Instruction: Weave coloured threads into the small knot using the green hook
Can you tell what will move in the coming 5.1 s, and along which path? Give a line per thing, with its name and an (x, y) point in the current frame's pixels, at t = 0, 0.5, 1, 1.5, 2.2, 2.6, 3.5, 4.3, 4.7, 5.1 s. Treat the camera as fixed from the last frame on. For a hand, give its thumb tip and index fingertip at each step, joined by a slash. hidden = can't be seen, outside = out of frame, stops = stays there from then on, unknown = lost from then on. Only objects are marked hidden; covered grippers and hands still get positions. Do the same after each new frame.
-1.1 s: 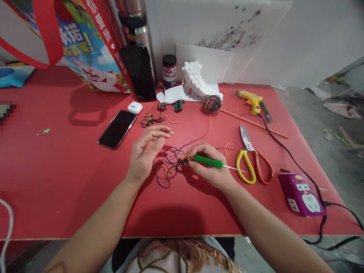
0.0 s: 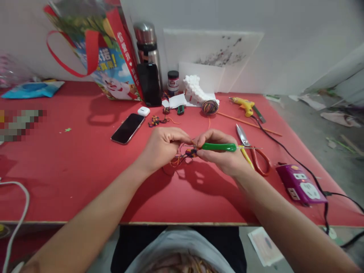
green-handled crochet hook: (218, 147) (209, 142) (209, 145) (203, 147) (202, 146) (204, 145) (204, 146) (208, 145) (212, 144) (208, 142)
small knot of multicoloured threads: (190, 152) (186, 144) (189, 138) (185, 139) (184, 137) (183, 138) (185, 139) (178, 137) (176, 138) (184, 141)
left hand: (182, 143)/(196, 147) (184, 140)/(194, 131) (194, 139)/(189, 128) (190, 139)/(183, 125) (191, 137)/(184, 123) (195, 139)/(186, 125) (192, 137)/(189, 124) (183, 135)/(182, 122) (179, 136)/(181, 124) (191, 140)/(189, 126)
right hand: (194, 152)/(199, 146) (190, 144)/(193, 140) (193, 139)/(195, 138) (191, 143)/(191, 138) (193, 144)/(193, 137) (195, 143)/(195, 137) (194, 146)/(192, 137) (198, 144)/(194, 138) (201, 143)/(198, 139) (201, 139)/(198, 136)

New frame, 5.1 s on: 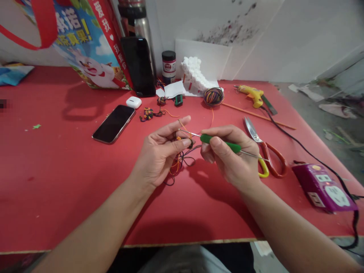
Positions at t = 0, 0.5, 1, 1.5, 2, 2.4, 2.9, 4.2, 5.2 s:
green-handled crochet hook: (221, 143) (214, 150) (226, 149) (232, 145) (222, 145) (215, 149) (220, 148) (229, 142) (225, 143)
small knot of multicoloured threads: (186, 142) (187, 141) (176, 139) (179, 143) (187, 143) (188, 142) (182, 143) (182, 145) (192, 140)
left hand: (196, 140)/(191, 120) (196, 139)/(190, 123) (178, 138)/(185, 122) (180, 143)/(191, 129) (194, 142)/(192, 125) (197, 142)/(190, 123) (186, 142)/(188, 124) (189, 141)/(195, 128) (205, 148)/(199, 129)
right hand: (211, 139)/(205, 135) (201, 147)/(197, 137) (211, 145)/(206, 139) (222, 141)/(216, 138) (211, 138)/(205, 136) (202, 142)/(199, 137) (206, 143)/(202, 138) (219, 135)/(214, 135) (204, 140)/(205, 133)

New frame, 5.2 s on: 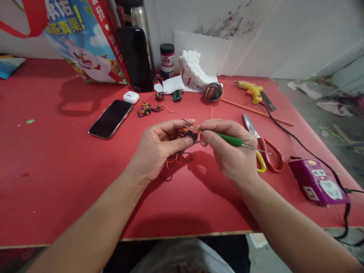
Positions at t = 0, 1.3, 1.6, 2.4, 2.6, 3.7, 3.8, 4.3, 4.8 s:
green-handled crochet hook: (223, 137) (221, 140) (227, 136) (240, 136) (240, 136) (228, 148) (228, 148) (229, 143) (228, 144)
small knot of multicoloured threads: (189, 134) (190, 135) (192, 144) (193, 143) (193, 142) (187, 137) stops
left hand: (203, 143)/(197, 123) (197, 136)/(189, 115) (199, 145)/(198, 121) (200, 143)/(197, 123) (199, 143)/(196, 122) (193, 137)/(187, 120) (192, 136)/(187, 120) (190, 136)/(186, 119) (189, 137)/(186, 119)
right hand: (201, 134)/(202, 128) (207, 133)/(203, 125) (218, 128)/(208, 134) (224, 129)/(218, 136) (221, 128)/(217, 135) (206, 138)/(201, 147) (205, 139)/(201, 147) (209, 134)/(205, 141) (207, 135)/(204, 143)

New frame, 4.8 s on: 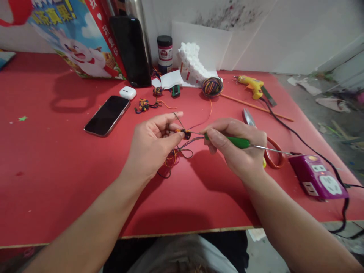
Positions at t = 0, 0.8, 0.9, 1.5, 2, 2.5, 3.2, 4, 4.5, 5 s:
green-handled crochet hook: (228, 140) (224, 146) (219, 151) (210, 151) (216, 147) (222, 134) (210, 148) (219, 149) (233, 134) (229, 131)
small knot of multicoloured threads: (185, 134) (183, 134) (182, 133) (182, 131) (183, 129) (182, 132) (184, 132) (184, 132) (186, 138) (190, 139)
left hand: (187, 134)/(185, 114) (185, 136)/(188, 117) (185, 136)/(188, 116) (185, 131)/(181, 116) (185, 130)/(181, 114) (185, 132)/(184, 112) (186, 131)/(181, 115) (183, 131)/(185, 110) (188, 138)/(196, 115) (196, 137)/(197, 117)
right hand: (206, 131)/(204, 140) (201, 136)/(198, 146) (197, 140)/(193, 149) (192, 143)/(186, 145) (195, 136)/(188, 139) (204, 124)/(202, 131) (192, 143)/(185, 138) (198, 139)/(192, 143) (209, 128)/(211, 133) (214, 124)/(213, 133)

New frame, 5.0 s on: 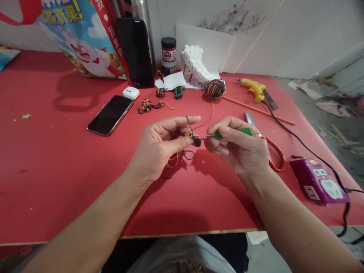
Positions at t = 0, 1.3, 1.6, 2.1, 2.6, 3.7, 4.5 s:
green-handled crochet hook: (233, 133) (223, 139) (224, 132) (222, 134) (224, 134) (231, 131) (228, 134)
small knot of multicoloured threads: (194, 140) (191, 138) (195, 134) (193, 133) (191, 134) (188, 130) (187, 131)
left hand: (200, 138)/(201, 119) (204, 140)/(196, 120) (198, 130)/(197, 117) (196, 131)/(194, 115) (196, 133)/(195, 113) (191, 127)/(187, 111) (187, 126)/(189, 114)
right hand: (219, 126)/(217, 135) (210, 131)/(203, 136) (212, 121)/(205, 127) (209, 126)/(204, 130) (215, 124)/(208, 129) (216, 122)/(210, 127) (212, 123)/(208, 129)

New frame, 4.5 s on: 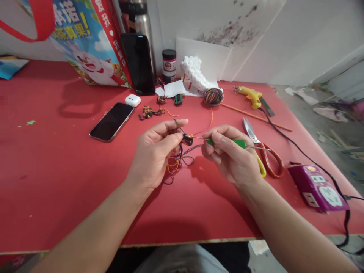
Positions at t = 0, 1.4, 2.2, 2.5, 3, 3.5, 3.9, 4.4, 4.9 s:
green-handled crochet hook: (226, 143) (229, 143) (228, 142) (228, 142) (222, 139) (220, 140) (220, 139) (218, 143) (218, 141)
left hand: (187, 134)/(188, 122) (190, 134)/(189, 122) (189, 134)/(189, 122) (189, 134)/(189, 123) (194, 138)/(192, 124) (199, 137)/(193, 123) (201, 140)/(192, 124) (196, 141)/(191, 124) (202, 142)/(190, 120)
right hand: (210, 132)/(207, 137) (212, 135)/(211, 140) (211, 134)/(209, 137) (211, 133)/(209, 137) (212, 129)/(207, 133) (210, 130)/(205, 134) (211, 129)/(205, 132) (207, 133)/(200, 137) (206, 131)/(201, 134)

